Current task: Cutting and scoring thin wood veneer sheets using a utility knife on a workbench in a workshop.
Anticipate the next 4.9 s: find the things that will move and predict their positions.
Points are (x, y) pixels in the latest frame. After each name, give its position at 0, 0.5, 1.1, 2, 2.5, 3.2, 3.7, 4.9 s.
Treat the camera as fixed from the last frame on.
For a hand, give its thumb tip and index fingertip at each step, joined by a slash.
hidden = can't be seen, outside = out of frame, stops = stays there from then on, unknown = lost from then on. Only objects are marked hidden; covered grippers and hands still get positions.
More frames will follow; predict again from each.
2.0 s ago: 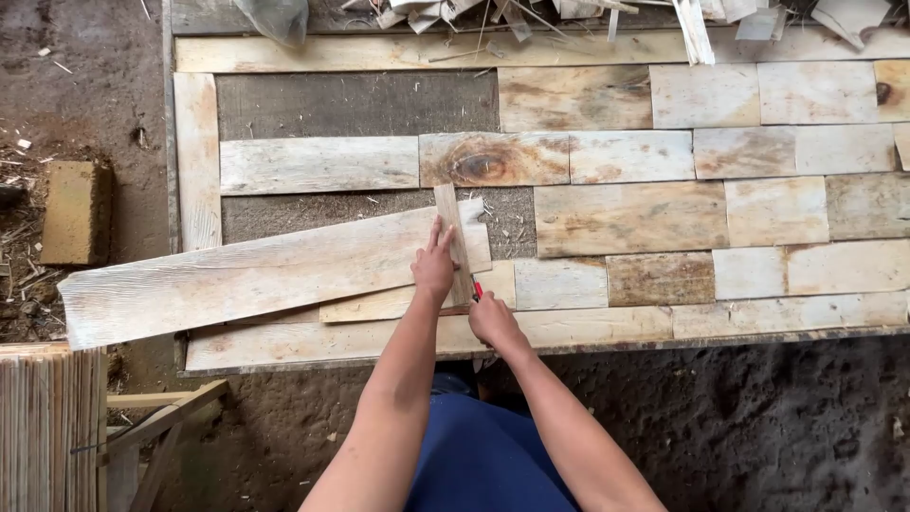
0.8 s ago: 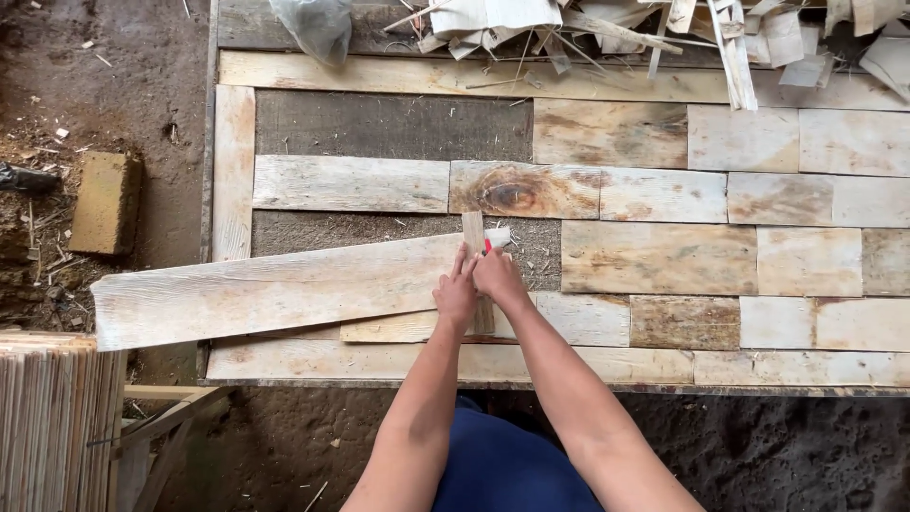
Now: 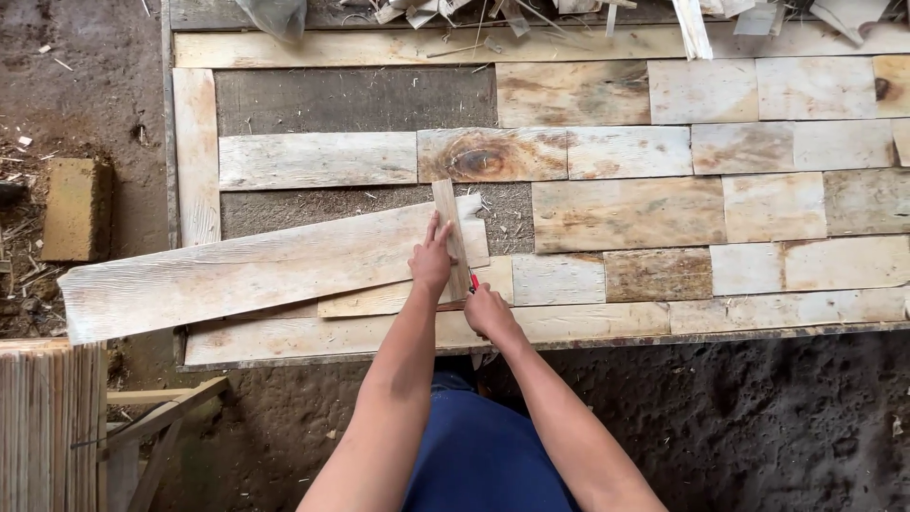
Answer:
narrow wooden straightedge: (452, 240) (451, 238) (449, 234) (454, 240) (458, 239) (562, 208) (591, 212) (581, 212)
red utility knife: (475, 286) (470, 229) (459, 208) (475, 279) (485, 271) (576, 253) (574, 261) (544, 280)
left hand: (456, 263)/(450, 226) (454, 263)/(451, 227) (454, 263)/(451, 225) (457, 260)/(452, 223) (460, 265)/(454, 228) (444, 236)/(437, 206) (444, 235)/(440, 206) (455, 200)/(445, 222)
right hand: (469, 292)/(481, 300) (462, 240)/(472, 250) (450, 219)/(465, 227) (472, 283)/(481, 291) (463, 291)/(486, 286) (541, 266)/(565, 263) (558, 272)/(585, 268) (471, 197)/(474, 238)

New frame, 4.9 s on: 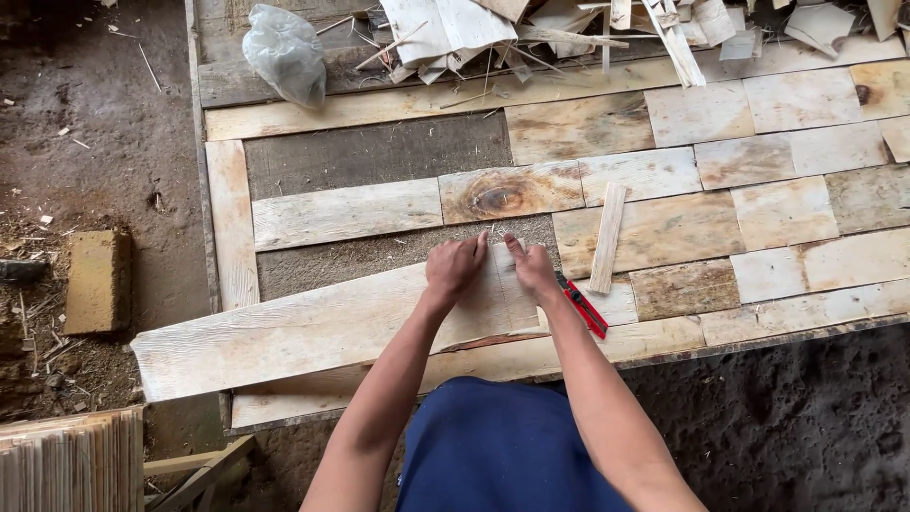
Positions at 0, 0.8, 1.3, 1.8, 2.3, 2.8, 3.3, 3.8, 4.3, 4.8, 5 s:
long pale veneer sheet: (334, 323) (336, 321) (334, 322) (328, 314) (331, 310) (327, 305) stops
left hand: (486, 238)/(477, 259) (490, 234)/(480, 257) (497, 232)/(483, 258) (490, 213)/(478, 236) (489, 199)/(478, 225) (489, 203)/(477, 228) (490, 198)/(478, 223) (489, 197)/(477, 223) (492, 200)/(478, 223) (501, 199)/(483, 220) (502, 202)/(486, 223)
right hand: (502, 233)/(506, 272) (502, 222)/(508, 257) (503, 219)/(502, 254) (525, 244)/(523, 271) (523, 246)/(516, 282) (522, 238)/(513, 246) (482, 249)/(500, 215) (485, 258)/(514, 218) (479, 277)/(499, 249) (477, 278)/(488, 257) (481, 279)/(491, 268)

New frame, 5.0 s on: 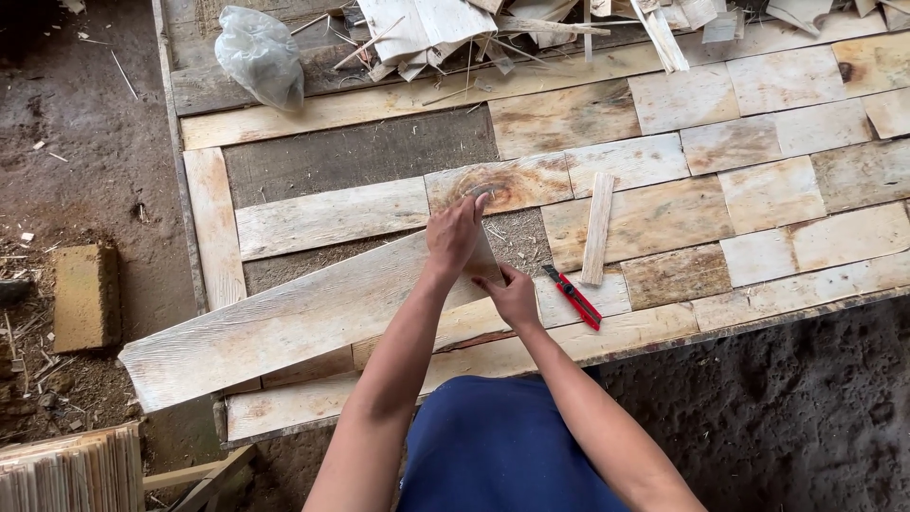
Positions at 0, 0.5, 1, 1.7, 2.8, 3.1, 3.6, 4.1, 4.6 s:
long pale veneer sheet: (313, 307) (311, 307) (293, 327) (329, 342) (320, 342) (298, 319) (306, 304) (298, 307) (295, 304)
left hand: (488, 200)/(472, 221) (491, 209)/(475, 204) (445, 250)/(444, 231) (471, 286)/(460, 245) (462, 327)/(467, 254) (448, 322)/(464, 256) (447, 309)/(462, 245) (448, 305)/(462, 242) (460, 296)/(460, 238)
right hand: (470, 279)/(481, 267) (471, 277)/(479, 270) (488, 252)/(499, 232) (481, 239)/(487, 227) (494, 254)/(500, 253) (487, 263)/(498, 268) (482, 225)/(487, 230) (563, 270)/(567, 267) (574, 297)/(578, 288)

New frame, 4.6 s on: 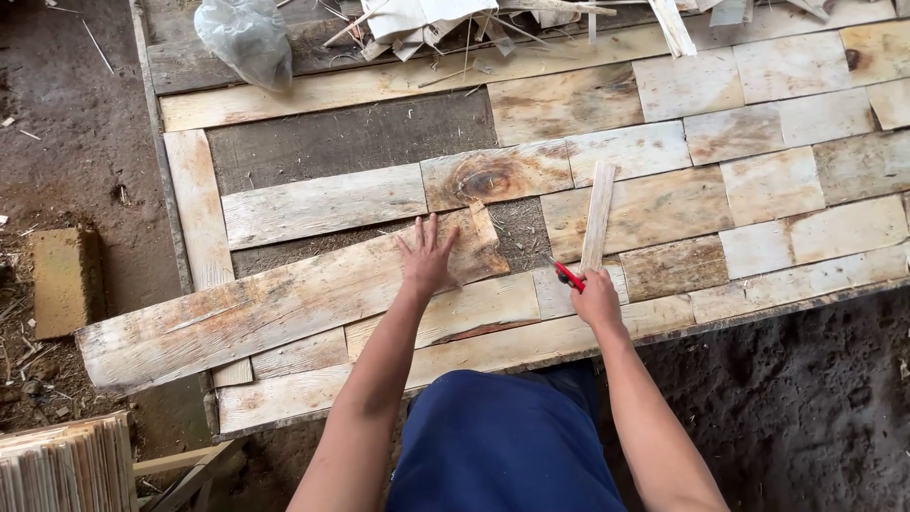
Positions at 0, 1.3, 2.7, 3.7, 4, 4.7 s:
red utility knife: (573, 280) (479, 226) (484, 245) (499, 286) (501, 292) (483, 229)
right hand: (573, 292)/(577, 283) (481, 246)/(486, 247) (486, 264)/(493, 262) (504, 314)/(507, 302) (507, 315)/(509, 310) (481, 243)/(488, 249)

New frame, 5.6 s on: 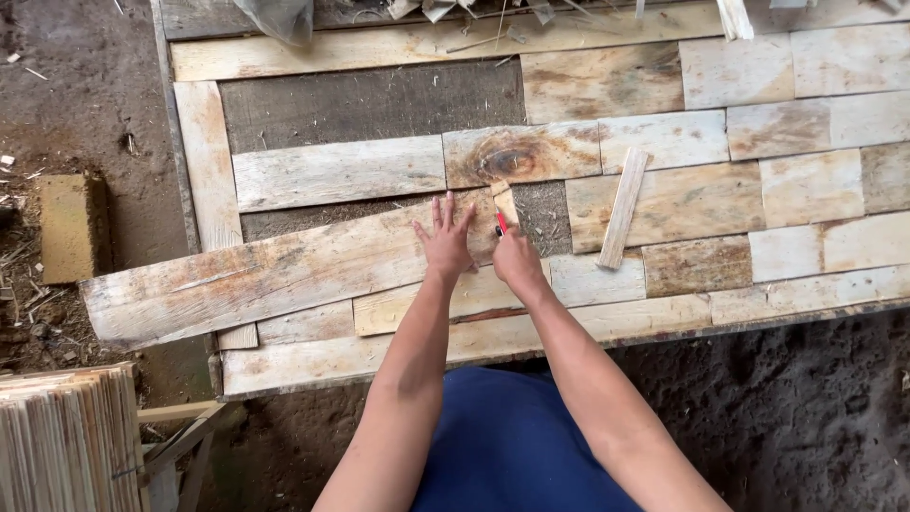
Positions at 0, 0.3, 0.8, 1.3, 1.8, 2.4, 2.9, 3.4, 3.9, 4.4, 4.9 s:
long pale veneer sheet: (294, 270) (293, 270) (296, 268) (300, 267) (298, 269) (298, 270) (297, 272) (296, 270) (298, 270) (305, 269) (314, 272)
red utility knife: (502, 225) (513, 244) (525, 275) (536, 290) (592, 277) (607, 273) stops
small veneer offcut: hidden (507, 213) (507, 213) (507, 213) (507, 213) (511, 216) (513, 218) (550, 190) (495, 166) (502, 158) (502, 175)
left hand: (474, 273)/(474, 208) (476, 269)/(475, 205) (476, 268)/(474, 204) (477, 269)/(475, 205) (477, 270)/(475, 206) (477, 272)/(475, 208) (477, 273)/(474, 208) (474, 271)/(474, 208) (471, 271)/(476, 208) (482, 204)/(468, 186) (494, 194)/(487, 205)
right hand: (504, 246)/(508, 246) (510, 265)/(513, 264) (516, 286)/(518, 287) (520, 295)/(523, 300) (565, 278)/(566, 281) (518, 254)/(532, 246) (525, 252)/(529, 250) (545, 214)/(552, 212) (500, 195)/(508, 183) (514, 186)/(515, 178) (521, 189)/(521, 182)

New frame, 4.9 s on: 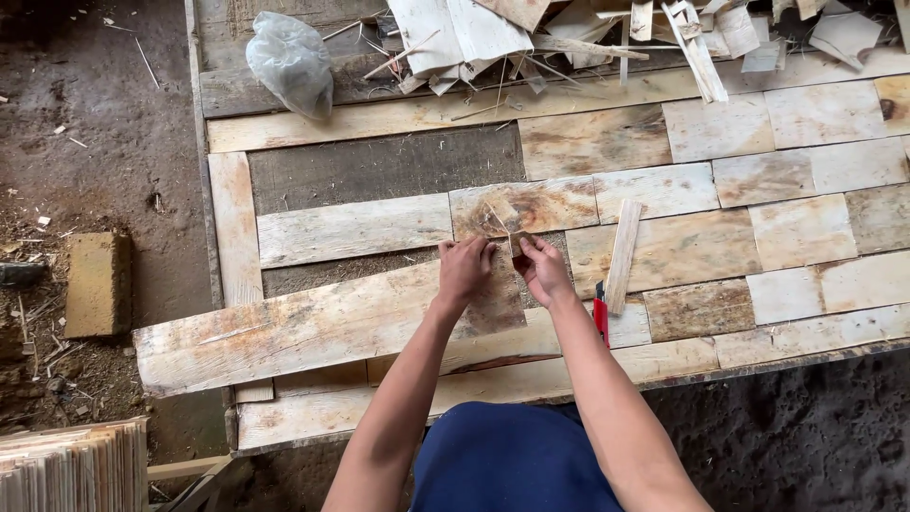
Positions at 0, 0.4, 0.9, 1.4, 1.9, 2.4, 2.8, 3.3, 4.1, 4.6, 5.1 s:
small veneer offcut: (503, 228) (528, 203) (572, 145) stops
left hand: (496, 245)/(490, 255) (494, 239)/(490, 249) (498, 244)/(494, 252) (498, 244)/(495, 252) (499, 251)/(496, 261) (502, 256)/(496, 267) (500, 256)/(495, 266) (502, 262)/(499, 270) (499, 254)/(497, 262) (497, 251)/(487, 246) (497, 268)/(486, 261)
right hand: (521, 240)/(520, 234) (547, 216)/(548, 211) (503, 230)/(502, 231) (512, 238)/(508, 237) (515, 245)/(510, 248) (511, 248)/(512, 253) (506, 233)/(506, 246) (510, 254)/(509, 261) (499, 245)/(505, 251) (492, 230)/(491, 236) (494, 251)/(491, 251)

